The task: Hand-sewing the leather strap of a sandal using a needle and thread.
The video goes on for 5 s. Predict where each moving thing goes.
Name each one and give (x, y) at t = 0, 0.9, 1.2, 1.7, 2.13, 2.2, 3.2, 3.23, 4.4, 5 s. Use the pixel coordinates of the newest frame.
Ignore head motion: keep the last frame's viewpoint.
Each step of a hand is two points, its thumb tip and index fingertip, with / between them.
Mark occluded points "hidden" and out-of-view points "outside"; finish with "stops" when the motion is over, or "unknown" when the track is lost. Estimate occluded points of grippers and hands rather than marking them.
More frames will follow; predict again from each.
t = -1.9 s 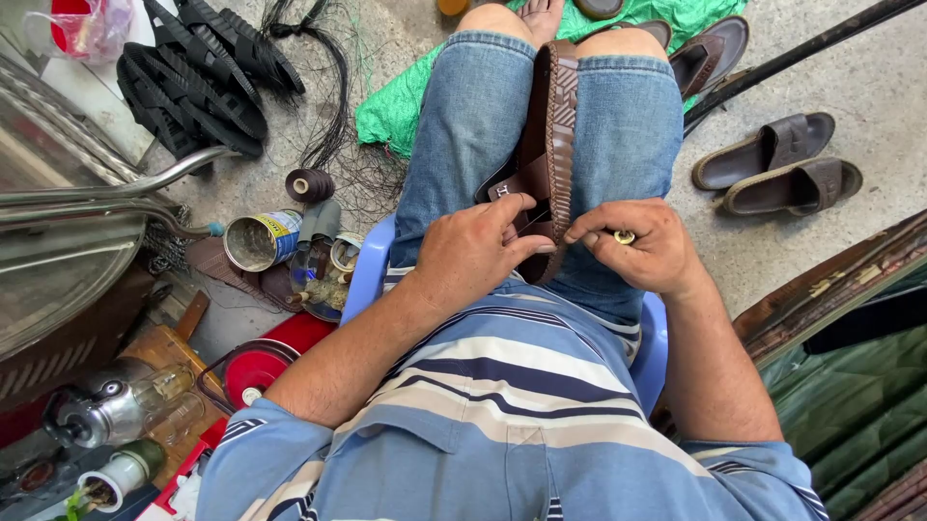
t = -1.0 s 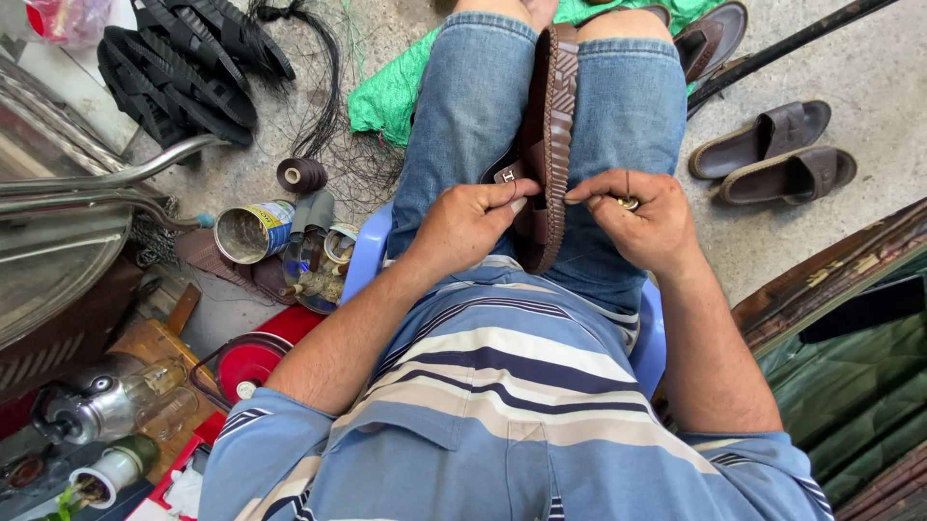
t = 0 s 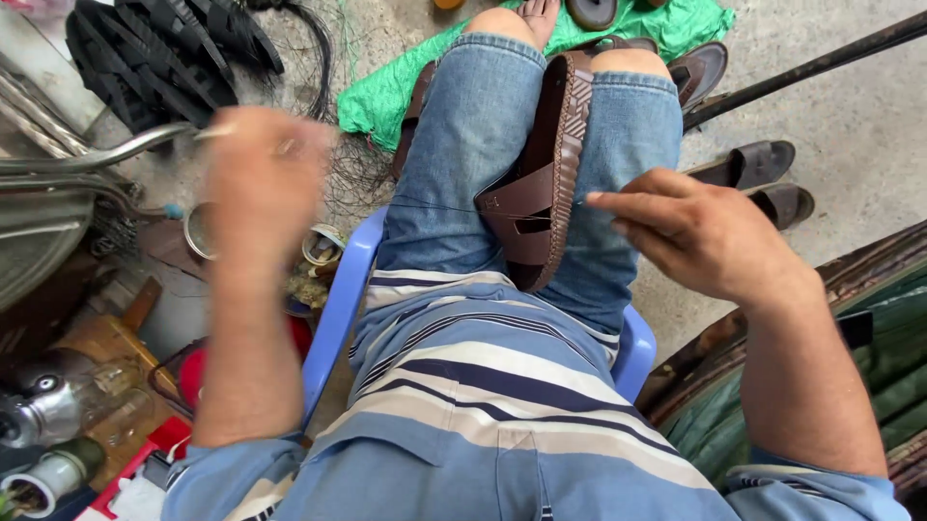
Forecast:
brass-handled sewing awl: (624, 185) (576, 211) (576, 209) hidden hidden hidden hidden hidden (592, 230) (611, 218)
dark sewing thread strand: (463, 207) hidden hidden hidden hidden hidden hidden hidden (529, 216) (548, 209)
left hand: (314, 142)/(323, 139) (550, 226)/(544, 210) (550, 233)/(544, 226) (557, 229)/(556, 221) (513, 241)/(511, 238) (511, 259)/(515, 249) (537, 222)/(533, 199) (534, 224)/(544, 192) (516, 240)/(526, 188) (507, 232)/(496, 242)
right hand: (624, 229)/(590, 196) (613, 216)/(574, 201) (612, 219)/(570, 199) (584, 218)/(583, 215) (593, 225)/(583, 213) (594, 226)/(582, 214) (581, 217)/(565, 199) (583, 220)/(566, 201) (557, 232)/(542, 219) (835, 111)/(832, 65)

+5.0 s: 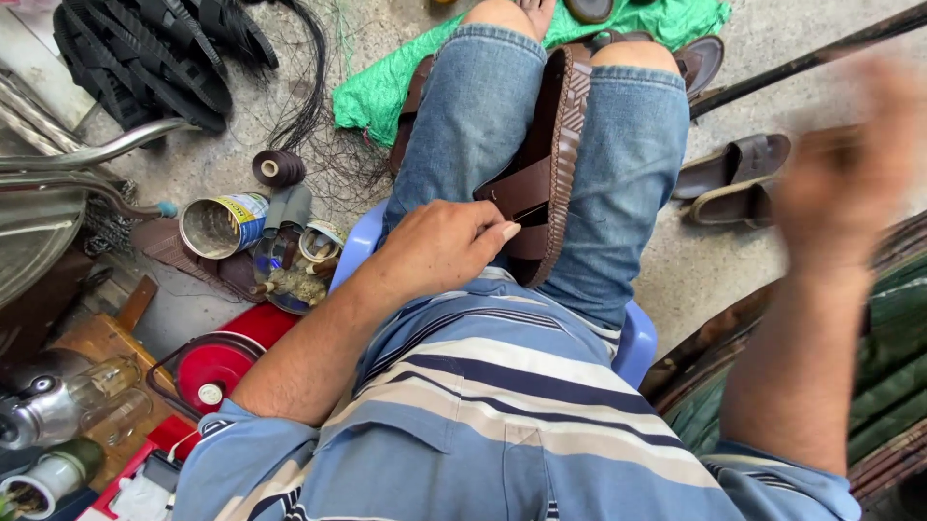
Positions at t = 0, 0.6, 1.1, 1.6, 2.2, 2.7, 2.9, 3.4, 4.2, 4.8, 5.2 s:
brown leather slide sandal with patterned sole: (550, 168) (550, 168) (558, 165) (557, 174) (562, 168) (565, 164) (565, 161) (558, 166) (565, 183) (553, 177) (554, 176)
brass-handled sewing awl: (616, 214) (634, 202) (624, 211) (752, 142) hidden hidden hidden hidden hidden hidden hidden
dark sewing thread strand: (553, 206) (573, 199) (566, 201) (528, 205) hidden hidden hidden hidden hidden hidden hidden
left hand: (512, 229)/(500, 239) (535, 231)/(540, 187) (522, 213)/(538, 191) (228, 119)/(229, 114) (529, 222)/(528, 186) (555, 232)/(558, 212) (556, 233)/(561, 215) (550, 230)/(555, 215) (531, 219)/(550, 209) (520, 219)/(525, 188) (528, 211)/(525, 187)
right hand: (843, 106)/(841, 59) (597, 203)/(595, 190) (588, 206)/(585, 194) (750, 149)/(733, 104) (614, 213)/(574, 193) (604, 218)/(584, 212) (601, 216)/(591, 212) (579, 210)/(593, 200) (595, 200)/(584, 193) (566, 194)/(560, 187) (569, 185)/(573, 189)

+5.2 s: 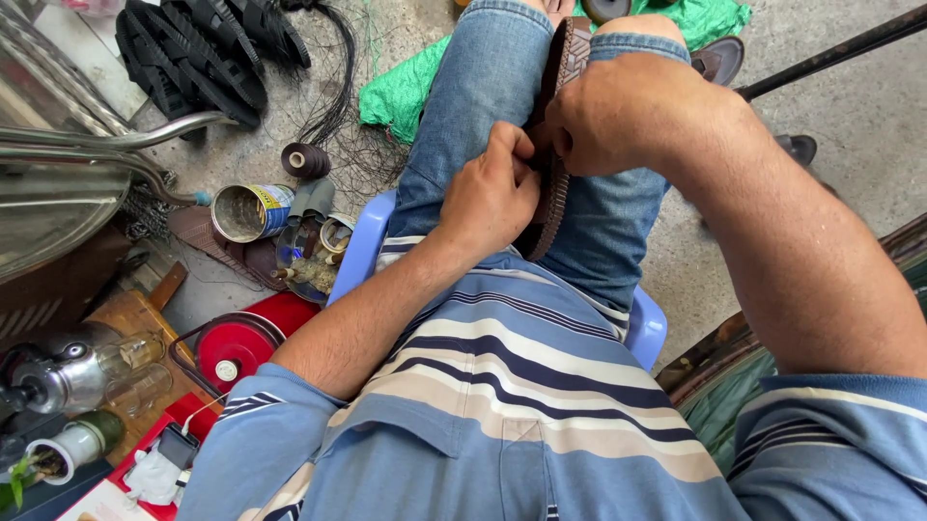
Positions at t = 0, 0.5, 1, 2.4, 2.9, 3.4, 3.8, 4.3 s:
brass-handled sewing awl: hidden hidden (626, 165) (617, 148) (559, 178) (603, 173) (636, 170) hidden
dark sewing thread strand: hidden hidden (567, 164) (570, 159) (523, 172) (559, 163) (587, 156) (645, 150)
left hand: (527, 174)/(523, 151) (542, 166)/(526, 163) (545, 177)/(526, 149) (549, 151)/(528, 146) (514, 180)/(510, 146) (497, 167)/(496, 191) (511, 188)/(515, 195) (514, 185)/(522, 195)
right hand: (564, 143)/(569, 151) (596, 196)/(565, 156) (584, 171)/(586, 154) (588, 150)/(589, 170) (537, 181)/(531, 162) (868, 104)/(880, 78) (614, 174)/(614, 151) unknown

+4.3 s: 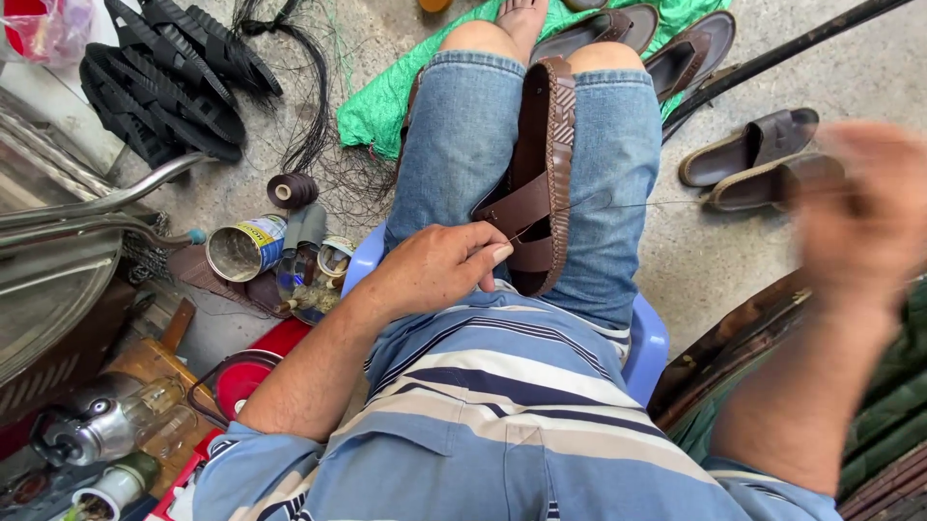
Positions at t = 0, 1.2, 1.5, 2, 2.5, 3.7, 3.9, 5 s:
brass-handled sewing awl: hidden (617, 216) (619, 216) (624, 230) (622, 238) (619, 241) (624, 241) hidden
dark sewing thread strand: (630, 205) (560, 211) (563, 214) hidden hidden hidden hidden hidden
left hand: (499, 252)/(509, 253) (525, 234)/(530, 214) (515, 239)/(529, 219) (467, 180)/(482, 169) (548, 227)/(539, 233) (525, 235)/(522, 209) (510, 229)/(505, 221) (114, 47)/(110, 25)

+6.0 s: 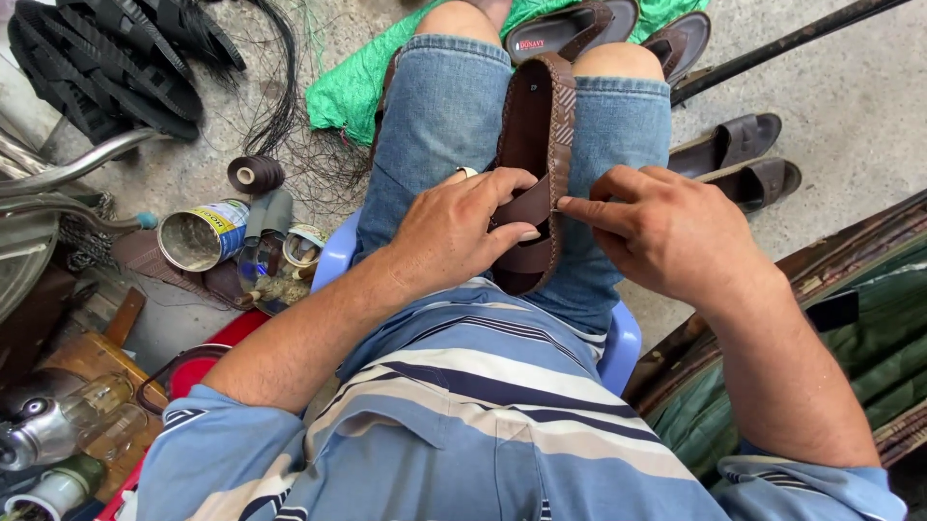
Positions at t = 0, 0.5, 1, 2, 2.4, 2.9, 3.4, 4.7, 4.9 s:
brass-handled sewing awl: hidden hidden hidden hidden (627, 237) (589, 243) hidden (605, 233) (631, 236)
dark sewing thread strand: hidden hidden hidden (599, 211) (578, 221) (550, 233) hidden (548, 210) (576, 207)
left hand: (531, 235)/(531, 188) (544, 227)/(551, 185) (477, 215)/(478, 214) (539, 188)/(575, 171) (564, 221)/(562, 214) (534, 244)/(536, 237) (469, 204)/(514, 147) (476, 171)/(522, 167) (389, 136)/(394, 161)
right hand: (596, 230)/(562, 203) (572, 220)/(584, 220) (560, 228)/(564, 213) (659, 249)/(634, 197) (575, 240)/(587, 173) (567, 248)/(580, 235) (887, 193)/(885, 215) (554, 219)/(557, 207) (623, 257)/(608, 202)

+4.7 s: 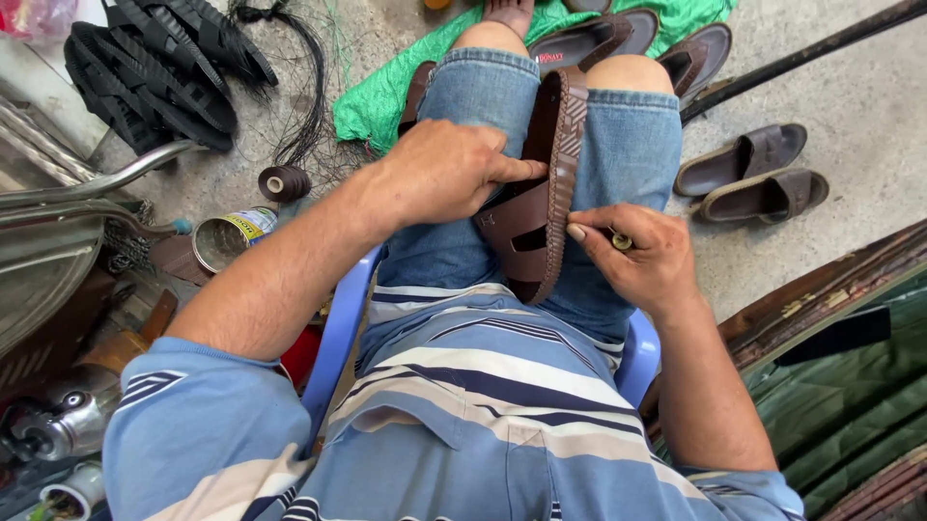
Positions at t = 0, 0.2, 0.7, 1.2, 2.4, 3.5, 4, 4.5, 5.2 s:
brass-handled sewing awl: (620, 240) (645, 244) hidden hidden hidden hidden hidden hidden (631, 260)
dark sewing thread strand: (563, 217) (591, 215) hidden hidden hidden hidden hidden hidden (586, 231)
left hand: (494, 179)/(539, 176) (412, 145)/(415, 169) (533, 242)/(522, 202) (560, 249)/(547, 238) (476, 223)/(484, 219) (510, 219)/(528, 211) (545, 207)/(557, 203) (523, 226)/(549, 204) (571, 238)/(583, 226)
right hand: (569, 226)/(572, 215) (637, 264)/(622, 210) (609, 232)/(566, 212) (599, 240)/(576, 211) (593, 239)/(573, 223) (586, 243)/(574, 214) (583, 242)/(573, 213) (591, 247)/(572, 222) (620, 277)/(599, 216)

